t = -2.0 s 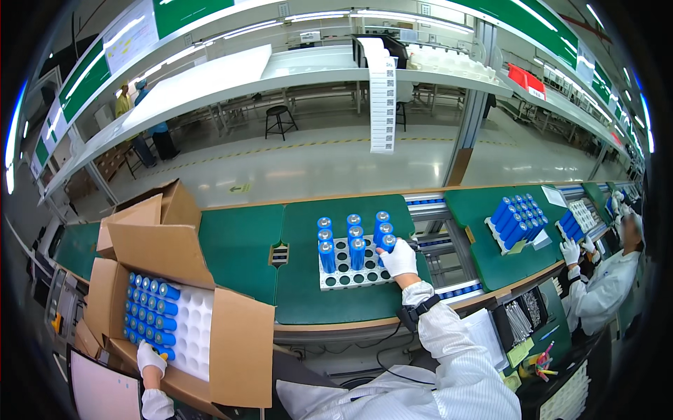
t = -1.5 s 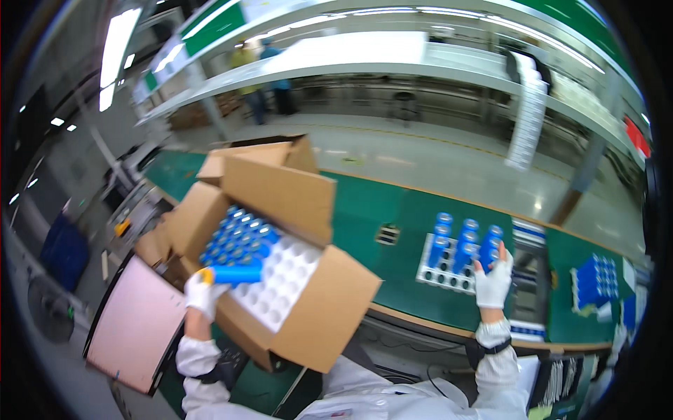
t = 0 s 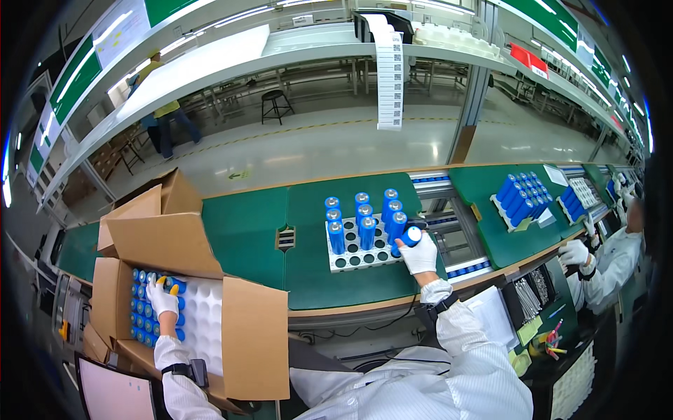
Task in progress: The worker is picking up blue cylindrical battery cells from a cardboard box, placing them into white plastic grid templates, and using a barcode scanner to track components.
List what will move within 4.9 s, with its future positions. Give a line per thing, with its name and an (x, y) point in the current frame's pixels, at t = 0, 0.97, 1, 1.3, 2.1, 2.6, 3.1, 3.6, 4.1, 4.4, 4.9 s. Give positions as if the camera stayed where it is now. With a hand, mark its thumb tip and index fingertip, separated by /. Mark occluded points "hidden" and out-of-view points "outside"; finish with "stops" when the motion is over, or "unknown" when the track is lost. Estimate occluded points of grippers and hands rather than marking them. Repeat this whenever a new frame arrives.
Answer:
blue cylindrical battery cell: (175, 286) (176, 291) (177, 293) (244, 292) (377, 248) (379, 238) (372, 238) (371, 241) stops
blue cylindrical battery cell: hidden hidden hidden hidden hidden hidden hidden (172, 300) (198, 304) (242, 309) (300, 279)
left hand: (167, 290)/(160, 274) (161, 304)/(164, 293) (169, 307)/(167, 295) (202, 301)/(220, 289) (179, 330)/(165, 311) (181, 317)/(169, 301) (178, 308)/(165, 295) (163, 305)/(154, 291) (188, 323)/(190, 298) (204, 320)/(223, 307) (191, 319)/(181, 309)
right hand: (397, 242)/(415, 234) (387, 244)/(407, 232) (386, 245)/(406, 231) (319, 304)/(315, 261) (364, 248)/(386, 242) (364, 244)/(383, 235) (362, 244)/(375, 236) (358, 245)/(379, 237) (309, 300)/(310, 264) (248, 327)/(244, 282) (299, 296)/(312, 264)

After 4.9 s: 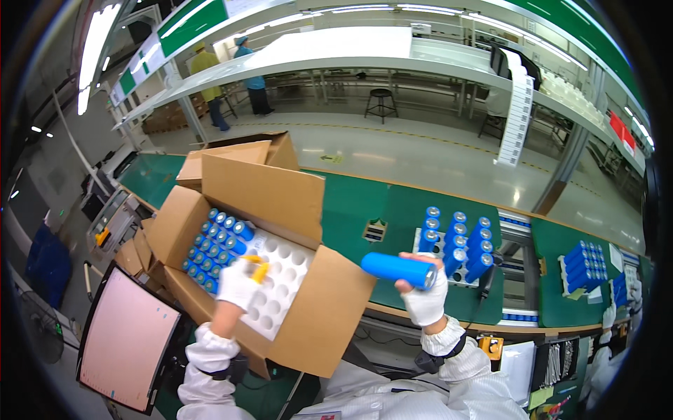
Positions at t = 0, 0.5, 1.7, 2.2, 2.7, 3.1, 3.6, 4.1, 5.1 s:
blue cylindrical battery cell: (399, 270) (429, 257) (422, 252) (426, 259) stops
blue cylindrical battery cell: hidden (237, 266) (390, 221) (423, 217) (429, 224) (439, 217) (439, 223) (437, 223) (446, 223)
black handheld barcode scanner: (492, 269) (492, 269) (492, 269) (488, 266) (459, 285) (457, 292) (467, 310) (464, 310) (449, 297)
left hand: (263, 273)/(256, 260) (240, 278)/(231, 257) (387, 182)/(397, 202) (427, 188)/(432, 203) (440, 204)/(439, 212) (448, 197)/(442, 198) (442, 226)/(440, 210) (435, 221)/(434, 208) (310, 219)/(304, 208)
right hand: (391, 284)/(414, 259) (417, 260)/(436, 255) (413, 255)/(431, 252) (479, 278)/(495, 271) (457, 296)/(464, 288) (453, 305)/(459, 295) (456, 325)/(461, 317) (452, 323)/(456, 318) (433, 314)/(438, 310)

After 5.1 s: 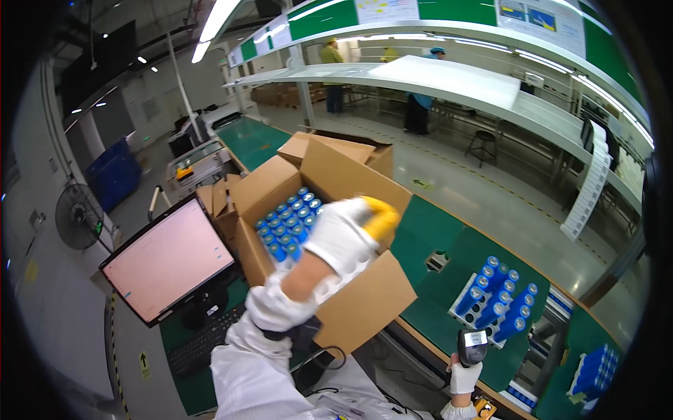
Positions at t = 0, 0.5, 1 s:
left hand: (386, 221)/(385, 210) (299, 255)/(283, 244) (300, 255)/(281, 246)

